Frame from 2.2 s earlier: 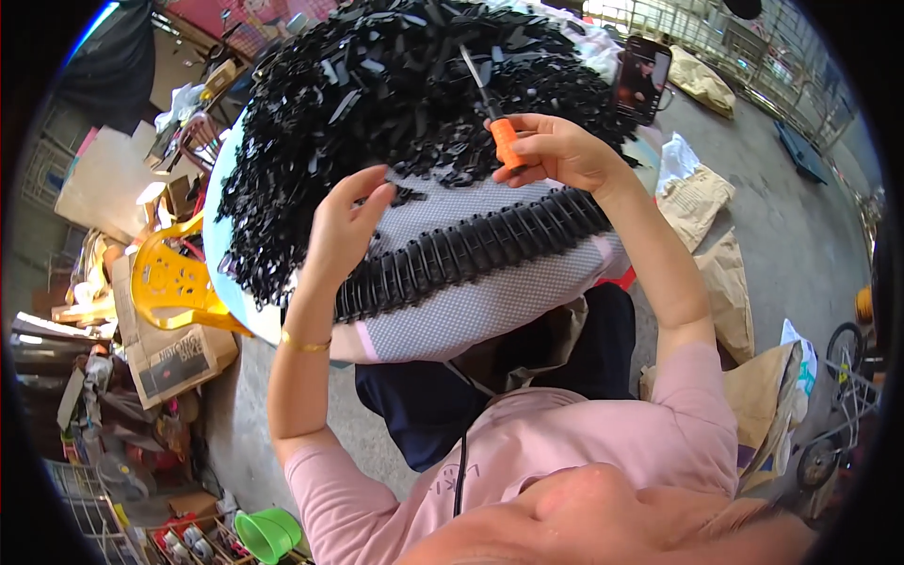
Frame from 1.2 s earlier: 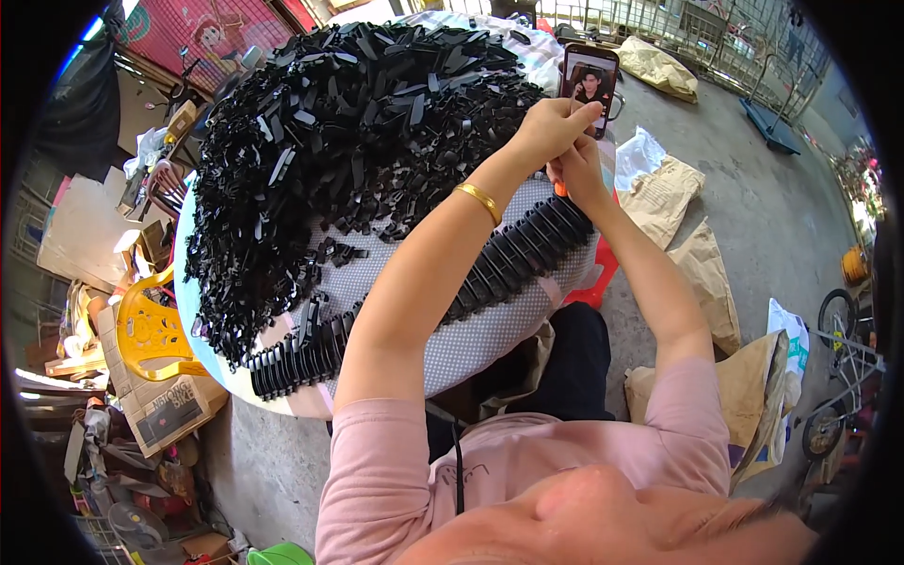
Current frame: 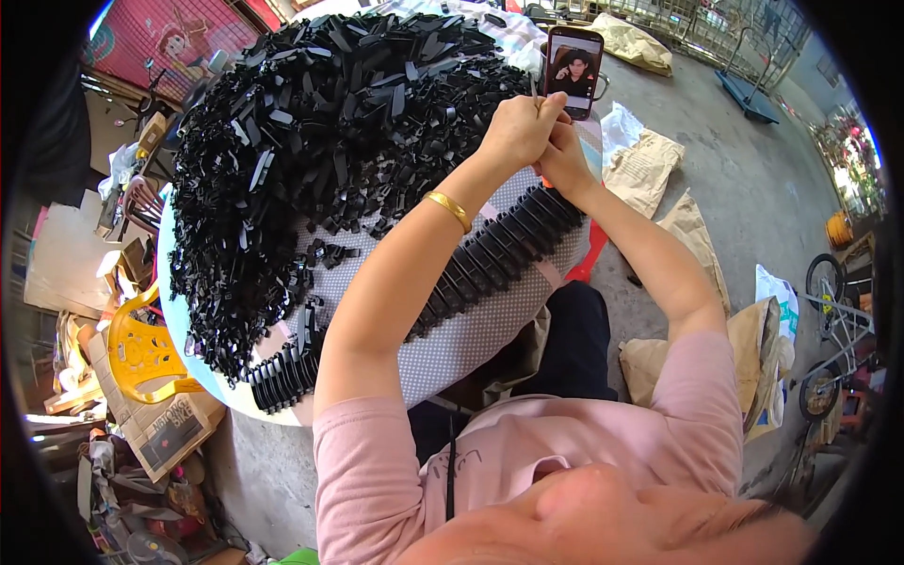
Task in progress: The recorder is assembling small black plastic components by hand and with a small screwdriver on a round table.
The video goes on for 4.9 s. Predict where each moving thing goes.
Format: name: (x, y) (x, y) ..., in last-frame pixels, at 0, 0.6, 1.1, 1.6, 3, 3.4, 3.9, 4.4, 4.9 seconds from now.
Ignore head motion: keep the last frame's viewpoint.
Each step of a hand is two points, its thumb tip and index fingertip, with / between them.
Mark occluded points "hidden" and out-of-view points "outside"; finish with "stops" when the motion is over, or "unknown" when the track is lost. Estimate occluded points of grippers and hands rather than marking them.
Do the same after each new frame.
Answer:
orange-handled screwdriver: (541, 147) (516, 143) (546, 128) (536, 152) (509, 156) (498, 170) (491, 162) (477, 176) (462, 185)
left hand: (560, 97)/(556, 123) (536, 110)/(542, 134) (571, 89)/(563, 106) (558, 106)/(550, 130) (525, 120)/(514, 140) (517, 134)/(503, 147) (510, 123)/(497, 146) (489, 133)/(486, 159) (472, 146)/(469, 170)
right hand: (522, 127)/(521, 145) (502, 155)/(503, 158) (526, 121)/(523, 130) (512, 132)/(513, 155) (489, 156)/(480, 148) (478, 163)/(475, 160) (468, 159)/(463, 158) (457, 171)/(449, 172) (439, 183)/(433, 175)

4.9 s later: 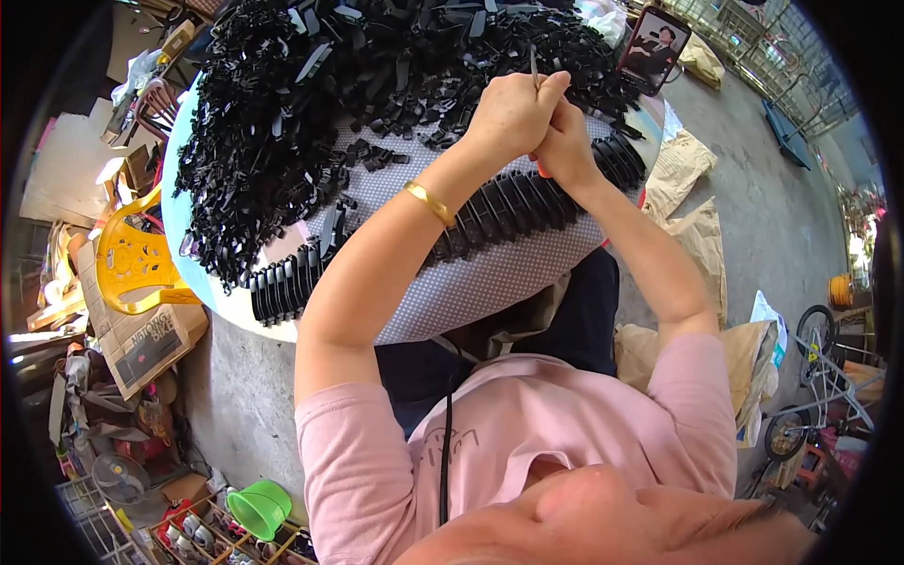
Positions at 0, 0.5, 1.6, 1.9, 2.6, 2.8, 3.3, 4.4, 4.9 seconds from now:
orange-handled screwdriver: (540, 113) (529, 115) (492, 112) (476, 120) (457, 130) (433, 125) (427, 134) (382, 144) (363, 157)
left hand: (562, 78)/(546, 102) (552, 79)/(535, 101) (509, 78)/(502, 105) (495, 85)/(490, 111) (475, 86)/(471, 109) (446, 87)/(451, 115) (435, 94)/(440, 124) (387, 106)/(400, 130) (366, 116)/(384, 139)
right hand: (518, 103)/(510, 95) (512, 101)/(506, 104) (471, 116)/(463, 112) (456, 119)/(448, 114) (437, 118)/(430, 125) (415, 126)/(408, 126) (403, 132)/(399, 132) (360, 140)/(360, 144) (342, 155)/(342, 158)

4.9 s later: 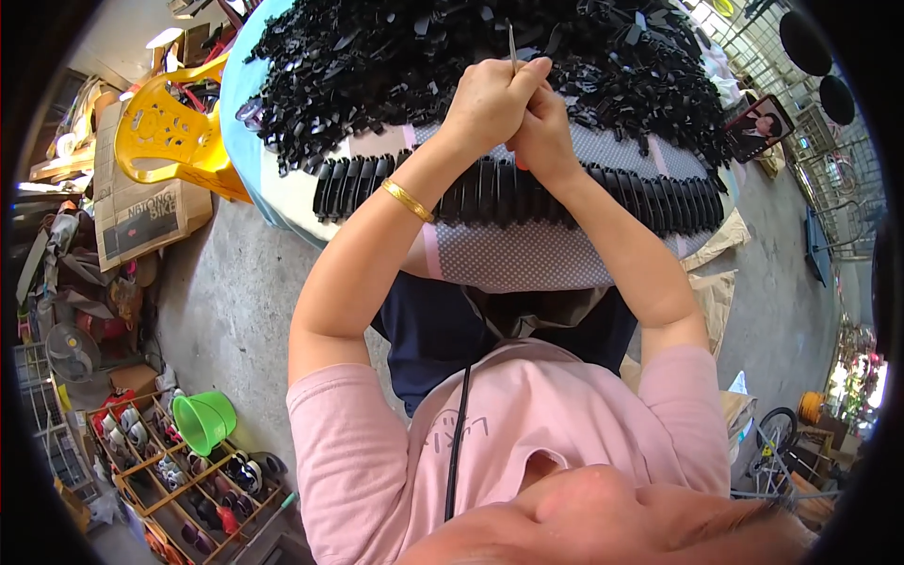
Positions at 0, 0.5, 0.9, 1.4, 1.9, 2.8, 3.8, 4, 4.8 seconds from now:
orange-handled screwdriver: (517, 99) (504, 100) (495, 99) (491, 100) (489, 100) (474, 103) (443, 97) (430, 93) (395, 91)
left hand: (542, 65)/(535, 93) (526, 64)/(519, 95) (516, 65)/(513, 89) (513, 67)/(508, 92) (488, 112)/(488, 56) (519, 94)/(521, 89) (472, 61)/(479, 70) (454, 65)/(467, 75) (419, 53)/(430, 68)
right hand: (498, 86)/(493, 89) (482, 92)/(477, 98) (476, 87)/(474, 93) (467, 91)/(467, 98) (464, 95)/(459, 112) (453, 92)/(445, 99) (416, 91)/(417, 106) (412, 94)/(412, 112) (376, 81)/(375, 100)

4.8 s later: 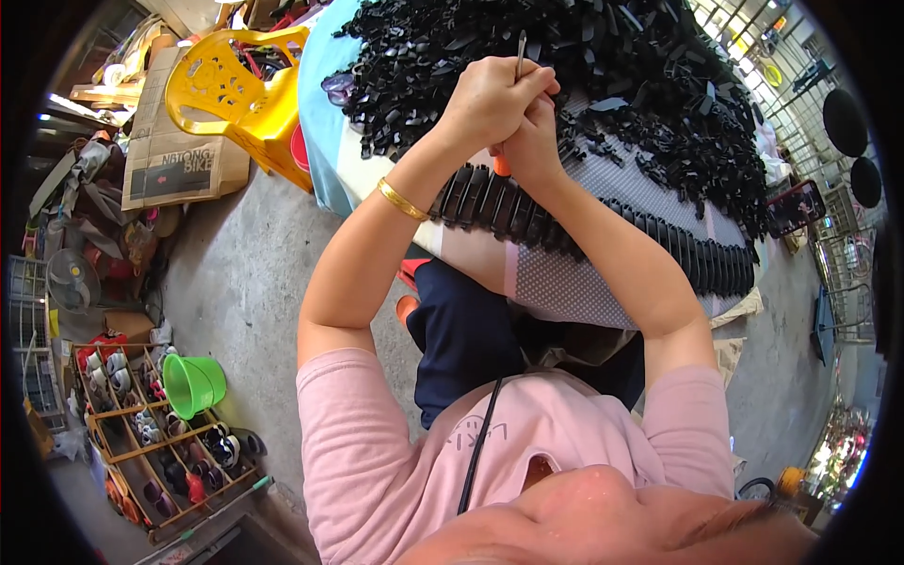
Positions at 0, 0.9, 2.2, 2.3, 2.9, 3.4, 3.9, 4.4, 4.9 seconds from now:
orange-handled screwdriver: (511, 107) (473, 113) (445, 104) (444, 102) (414, 101) (422, 122) (629, 144) (639, 147) (639, 147)
bunch of assembled black plastic clips: (685, 258) (685, 258) (685, 258) (685, 258) (685, 258) (685, 258) (685, 258) (695, 257) (657, 324)
left hand: (541, 79)/(542, 95) (505, 78)/(511, 91) (465, 66)/(476, 82) (466, 66)/(476, 83) (437, 59)/(448, 73) (420, 60)/(430, 48) (648, 280)/(658, 236) (694, 302)/(713, 245) (634, 352)/(674, 334)
right hand: (496, 92)/(489, 110) (455, 98)/(447, 122) (423, 92)/(419, 113) (424, 92)/(421, 115) (395, 87)/(396, 113) (388, 90)/(390, 106) (641, 151)/(647, 136) (721, 259)/(737, 253) (671, 339)/(703, 328)

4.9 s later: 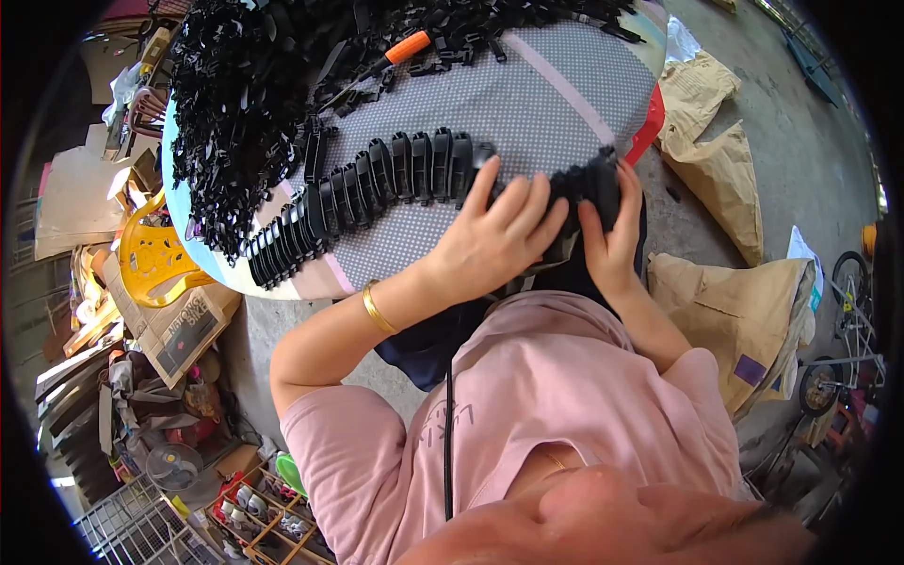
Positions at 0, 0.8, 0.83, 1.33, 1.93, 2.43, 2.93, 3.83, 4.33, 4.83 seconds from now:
bunch of assembled black plastic clips: (417, 167) (417, 167) (417, 167) (420, 160) (538, 237) hidden hidden hidden hidden hidden
bunch of assembled black plastic clips: (299, 229) (299, 229) (299, 229) (299, 229) (299, 229) (299, 229) (310, 218) (463, 214) (540, 250) hidden
left hand: (530, 251)/(557, 204) (526, 317)/(532, 294) (532, 319)/(543, 293) (435, 175)/(391, 130) (517, 275)/(521, 218) (509, 297)/(517, 274) (279, 242)/(240, 239) (465, 252)/(432, 212) (507, 256)/(511, 228) (507, 282)/(501, 252)
right hand: (580, 203)/(611, 165) (554, 274)/(554, 272) (559, 274)/(561, 275) (466, 205)/(464, 146) (546, 252)/(547, 229) (547, 271)/(545, 244) (385, 265)/(343, 221) (492, 262)/(467, 238) (534, 263)/(535, 235) (546, 275)/(547, 273)

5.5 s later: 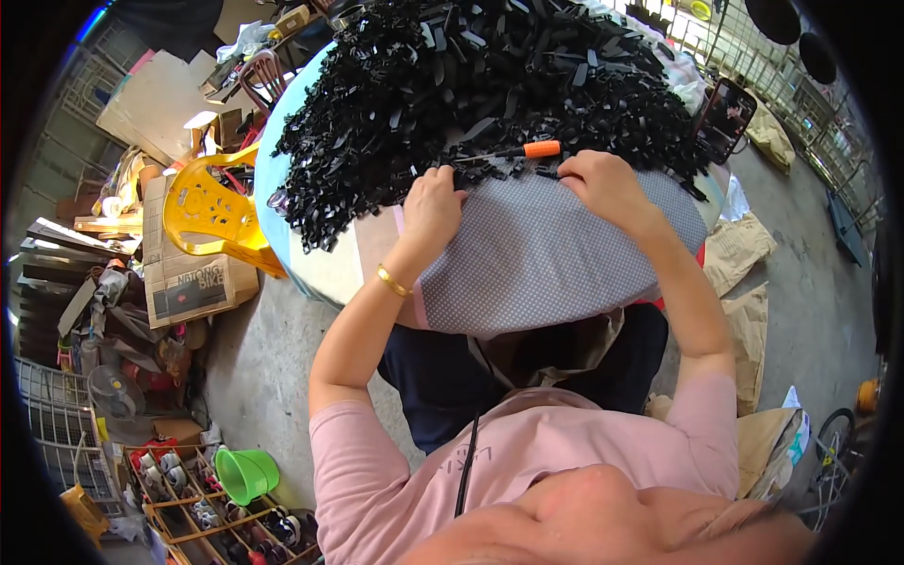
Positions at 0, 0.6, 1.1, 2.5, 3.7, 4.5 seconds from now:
oblong black plastic clip: (444, 186) (502, 155) (516, 157) (527, 209) (540, 194) (540, 194)
oblong black plastic clip: hidden hidden hidden (419, 193) (497, 146) (516, 159)
small black plastic insert: (557, 174) (539, 128) (523, 153) hidden hidden hidden
small black plastic insert: hidden hidden hidden hidden (583, 123) (533, 140)
left hand: (460, 194)/(445, 177) (489, 146)/(504, 129) (507, 169)/(522, 164) (430, 216)/(420, 179) (486, 123)/(513, 131) (502, 146)/(520, 135)
right hand: (564, 183)/(561, 172) (546, 130)/(535, 119) (530, 156)/(523, 142) (512, 224)/(506, 195) (583, 127)/(586, 120) (539, 146)/(537, 133)

